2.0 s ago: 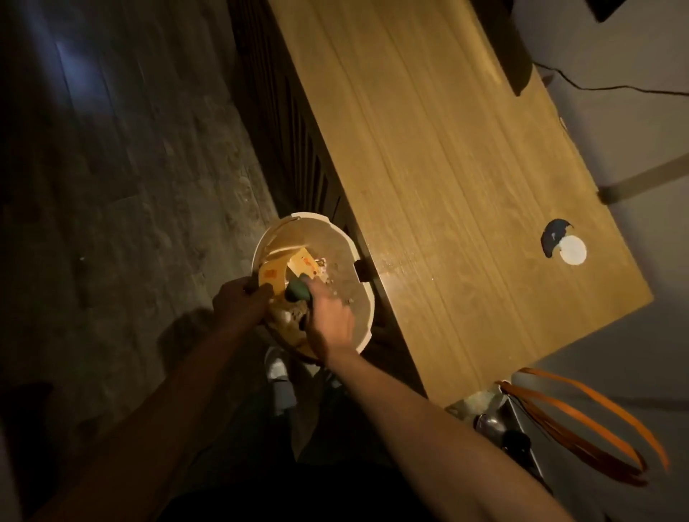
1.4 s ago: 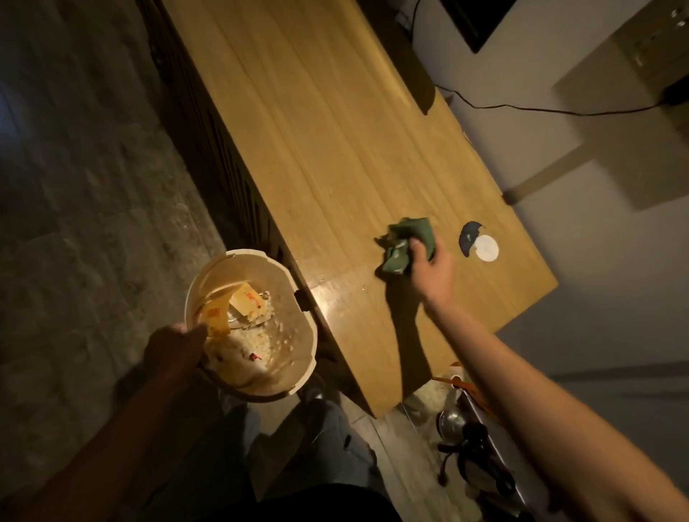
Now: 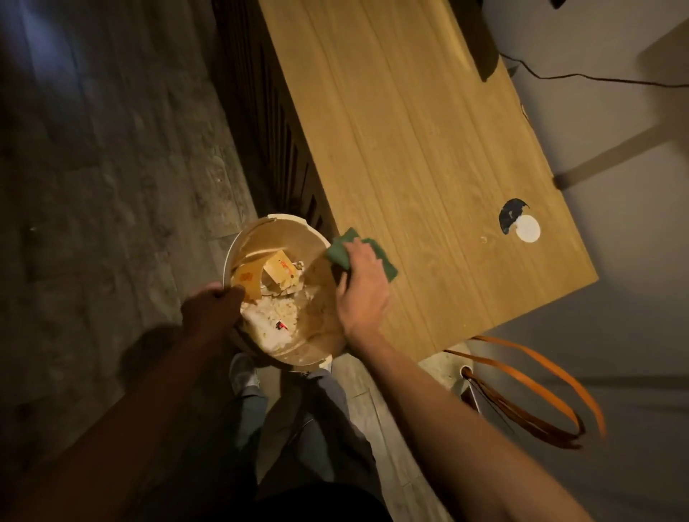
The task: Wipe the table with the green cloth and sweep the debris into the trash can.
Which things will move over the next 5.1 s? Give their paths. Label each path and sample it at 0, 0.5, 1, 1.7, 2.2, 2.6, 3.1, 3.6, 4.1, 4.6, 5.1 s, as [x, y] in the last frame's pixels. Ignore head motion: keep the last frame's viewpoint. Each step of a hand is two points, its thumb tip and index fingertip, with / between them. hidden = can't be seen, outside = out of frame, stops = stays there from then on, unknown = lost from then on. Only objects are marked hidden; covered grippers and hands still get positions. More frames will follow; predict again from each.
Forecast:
beige plastic trash can: [285, 293] [292, 343] [293, 315] [297, 315] [287, 312] [291, 314] [297, 320] [302, 337] [297, 359] [300, 352] [305, 352]
green cloth: [361, 255] [333, 301] [583, 219] [419, 248] [296, 345] [486, 243] [565, 256] [390, 314] [343, 341] [593, 257] [505, 283]
left hand: [240, 288]/[240, 297] [246, 322]/[230, 338] [255, 310]/[251, 331] [257, 307]/[250, 328] [239, 311]/[228, 331] [247, 310]/[243, 328] [253, 323]/[252, 342] [254, 332]/[256, 354] [251, 354]/[251, 370] [252, 356]/[256, 374] [264, 353]/[254, 369]
right hand: [346, 272]/[346, 242] [339, 301]/[338, 279] [585, 232]/[587, 219] [410, 266]/[411, 236] [301, 348]/[297, 324] [496, 254]/[498, 232] [566, 270]/[570, 248] [375, 331]/[373, 297] [354, 348]/[353, 318] [598, 274]/[598, 251] [505, 299]/[510, 274]

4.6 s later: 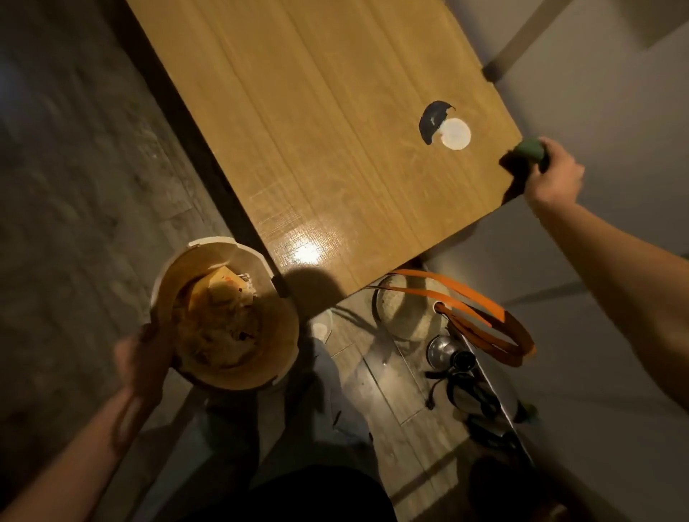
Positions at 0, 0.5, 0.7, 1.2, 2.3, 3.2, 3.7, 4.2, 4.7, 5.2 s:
beige plastic trash can: [225, 314] [228, 313] [227, 316] [199, 308] [179, 241] [45, 225] [2, 133] outside outside [35, 8]
green cloth: [531, 153] [429, 200] [339, 242] [252, 294] [255, 146] [94, 201] [50, 104] outside outside outside
left hand: [167, 327]/[173, 344] [173, 321]/[174, 340] [173, 327]/[175, 339] [138, 321]/[138, 339] [112, 235]/[118, 268] outside outside outside outside outside/[1, 15]
right hand: [537, 171]/[536, 145] [431, 217]/[434, 188] [334, 261]/[336, 227] [261, 297]/[253, 261] [241, 163]/[243, 127] [96, 196]/[92, 170] [47, 89]/[52, 79] outside outside [40, 3]/outside

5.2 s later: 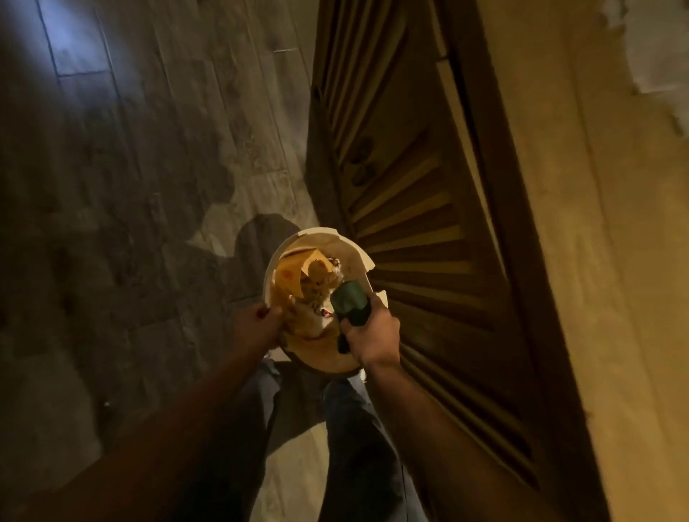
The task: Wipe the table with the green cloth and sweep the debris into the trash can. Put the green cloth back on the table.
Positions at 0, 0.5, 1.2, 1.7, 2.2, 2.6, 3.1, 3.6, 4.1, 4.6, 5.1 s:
green cloth: [351, 308] [335, 291] [333, 296] [341, 322] [438, 370] hidden hidden hidden hidden outside [535, 28]
left hand: [281, 307]/[286, 316] [289, 299]/[292, 305] [274, 311]/[273, 317] [347, 356]/[333, 320] [435, 438]/[388, 313] unknown
right hand: [343, 321]/[361, 292] [330, 302]/[340, 278] [322, 307]/[340, 284] [318, 354]/[340, 296] [574, 449]/[504, 287] unknown

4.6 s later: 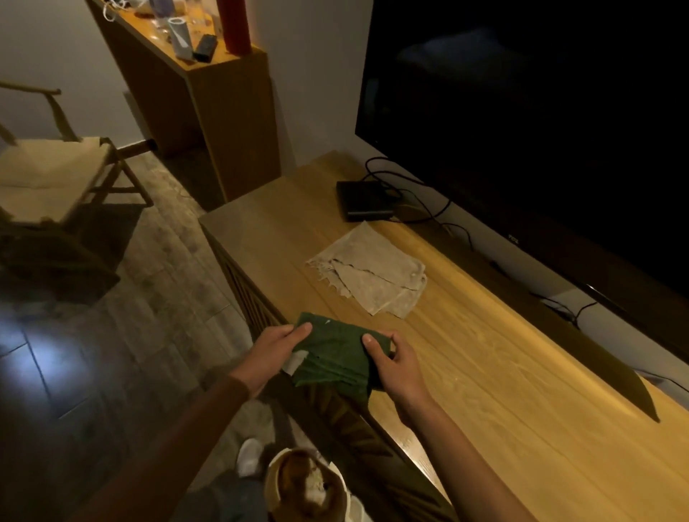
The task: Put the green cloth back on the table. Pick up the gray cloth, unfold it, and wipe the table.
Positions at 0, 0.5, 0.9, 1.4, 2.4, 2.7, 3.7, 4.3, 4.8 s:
green cloth: [337, 355] [317, 313] stops
gray cloth: [370, 270] [370, 270] [370, 270] [372, 269] [392, 272] [449, 274] [574, 301] [573, 332] [554, 342]
left hand: [308, 326]/[319, 336] [303, 287]/[298, 299] [327, 259]/[331, 254] [349, 255]/[352, 254] [368, 287]/[377, 257] [416, 289]/[415, 281] [554, 208]/[535, 221] [463, 275]/[450, 273] [532, 254]/[524, 256]
right hand: [366, 335]/[367, 337] [339, 314]/[347, 314] [401, 293]/[409, 292] [404, 290]/[415, 278] [441, 249]/[442, 248] [498, 215]/[503, 212] outside outside outside

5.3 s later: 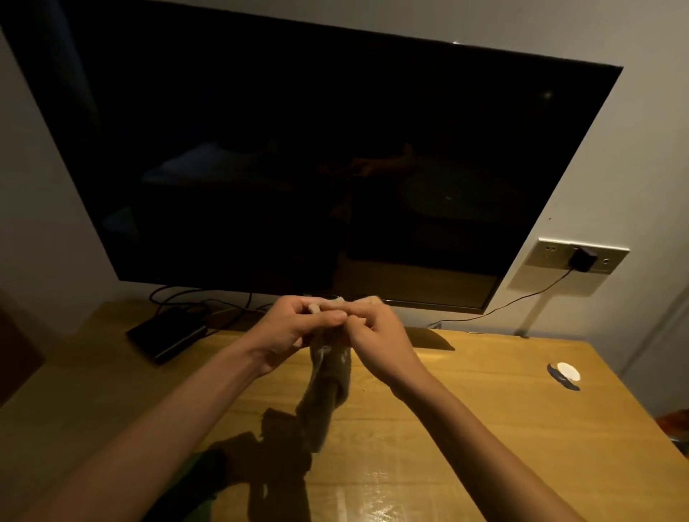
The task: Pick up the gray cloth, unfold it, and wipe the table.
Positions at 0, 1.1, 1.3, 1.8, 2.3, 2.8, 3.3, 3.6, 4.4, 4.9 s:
gray cloth: [326, 375] [345, 307] [349, 360] [330, 437] [324, 434] [349, 473] [363, 449] [354, 378] [404, 472] [415, 488]
left hand: [340, 319]/[347, 315] [306, 279]/[317, 268] [301, 356]/[320, 348] [292, 457]/[305, 447] [277, 404]/[283, 389] [294, 435]/[300, 414] [316, 426]/[312, 400] [316, 425]/[306, 397] [318, 425]/[310, 398] [366, 448]/[361, 418]
right hand: [344, 311]/[320, 303] [396, 296]/[396, 289] [395, 373]/[394, 368] [385, 462]/[385, 468] [337, 413]/[338, 396] [327, 490]/[330, 450] [352, 483]/[332, 445] [345, 392]/[333, 368] [382, 484]/[389, 446] [394, 505]/[389, 460]

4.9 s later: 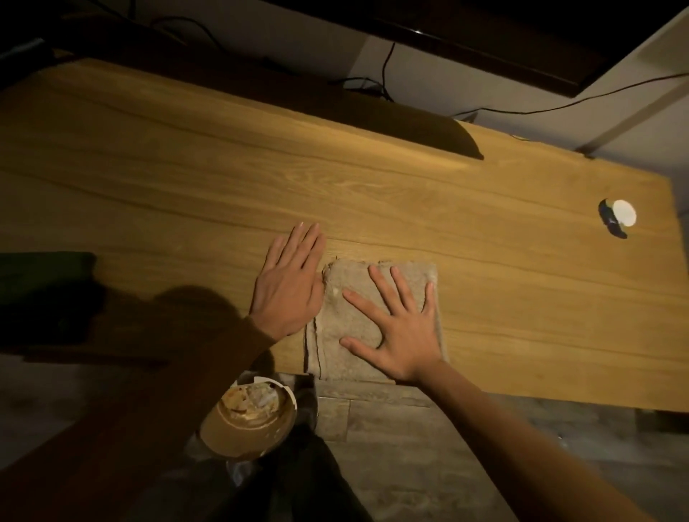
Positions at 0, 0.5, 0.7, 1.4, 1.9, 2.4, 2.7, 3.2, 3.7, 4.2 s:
gray cloth: [376, 326] [413, 203] [421, 155] [451, 221] [476, 364] [487, 266] [489, 190] [497, 167] [551, 356] [566, 322]
left hand: [319, 273]/[320, 234] [366, 219]/[352, 188] [372, 220]/[355, 183] [377, 233]/[365, 199] [411, 283]/[409, 248] [431, 238]/[426, 214] [440, 227]/[433, 198] [447, 223]/[443, 193] [488, 283]/[475, 249] [501, 281]/[491, 247]
right hand: [345, 339]/[349, 290] [388, 206]/[389, 171] [404, 144]/[412, 143] [430, 229]/[434, 195] [453, 385]/[447, 336] [465, 279]/[455, 242] [473, 195]/[464, 165] [488, 165]/[489, 143] [533, 371]/[535, 330] [543, 329]/[542, 291]

